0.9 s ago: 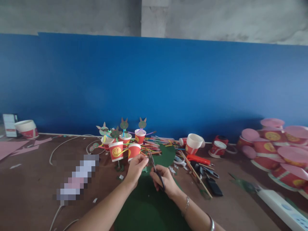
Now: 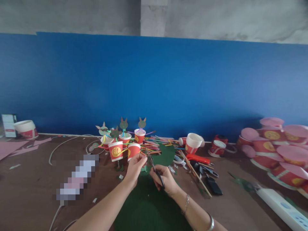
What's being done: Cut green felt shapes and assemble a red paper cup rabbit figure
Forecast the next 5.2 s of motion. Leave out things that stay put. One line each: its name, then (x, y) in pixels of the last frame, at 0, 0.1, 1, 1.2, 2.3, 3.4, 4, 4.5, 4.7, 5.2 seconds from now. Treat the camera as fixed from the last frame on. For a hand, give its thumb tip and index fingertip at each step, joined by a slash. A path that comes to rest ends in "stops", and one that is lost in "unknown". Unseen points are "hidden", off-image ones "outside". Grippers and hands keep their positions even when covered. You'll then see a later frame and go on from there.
black-handled scissors: (154, 169) (155, 169) (167, 162) (166, 161) (164, 162) (156, 167) stops
straw with small green felt shape: (144, 169) (144, 169) (144, 172) (144, 172) (151, 168) (150, 158) stops
left hand: (148, 157)/(145, 162) (148, 157)/(145, 162) (148, 173)/(153, 169) (139, 180)/(147, 175) (151, 170)/(154, 171) (150, 157)/(146, 163) stops
right hand: (149, 173)/(152, 176) (149, 173)/(152, 176) (161, 159)/(161, 164) (160, 159)/(160, 164) (157, 164)/(158, 161) (149, 170)/(151, 171) stops

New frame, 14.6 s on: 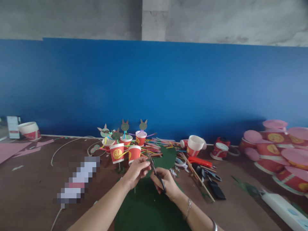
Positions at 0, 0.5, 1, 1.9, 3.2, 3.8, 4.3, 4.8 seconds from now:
black-handled scissors: (155, 171) (155, 171) (156, 171) (155, 172) (166, 164) (166, 164) (167, 164) (164, 165)
straw with small green felt shape: (149, 160) (149, 161) (149, 160) (149, 161) (152, 167) (148, 161) hidden hidden
left hand: (151, 162)/(147, 164) (151, 164)/(147, 166) (151, 162)/(146, 164) (150, 163)/(145, 166) (156, 174)/(153, 176) (148, 166)/(140, 168) (140, 179)/(149, 164) (152, 159)/(153, 163)
right hand: (149, 176)/(152, 179) (150, 175)/(150, 178) (149, 175)/(152, 179) (149, 176)/(151, 179) (160, 163)/(161, 168) (160, 163)/(161, 167) (161, 162)/(162, 167) (159, 165)/(159, 168)

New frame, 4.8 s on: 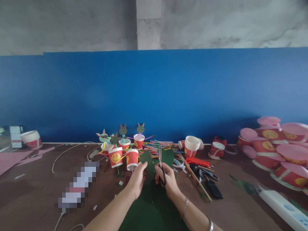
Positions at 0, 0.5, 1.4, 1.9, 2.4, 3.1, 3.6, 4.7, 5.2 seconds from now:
black-handled scissors: (161, 167) (157, 170) (154, 172) stops
left hand: (149, 161)/(150, 166) (148, 165)/(144, 170) (146, 164)/(143, 171) (146, 164)/(143, 170) (143, 161)/(141, 164) (147, 163)/(149, 166) (147, 163)/(149, 167) (148, 164)/(149, 171) (148, 165)/(149, 171)
right hand: (155, 166)/(156, 170) (150, 173)/(154, 176) (148, 175)/(152, 178) (148, 175)/(152, 177) (150, 171)/(152, 170) (150, 172)/(152, 175) (148, 175)/(150, 177) stops

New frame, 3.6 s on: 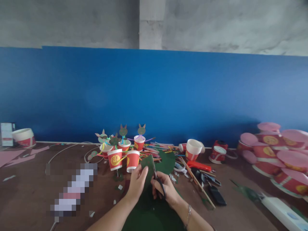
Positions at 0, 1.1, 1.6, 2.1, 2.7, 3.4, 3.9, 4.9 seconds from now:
left hand: (149, 167)/(150, 171) (150, 168)/(150, 175) (150, 168)/(151, 175) (149, 167)/(149, 176) (149, 167)/(150, 171) (149, 168)/(150, 170) (159, 178)/(155, 168) (145, 167)/(145, 166)

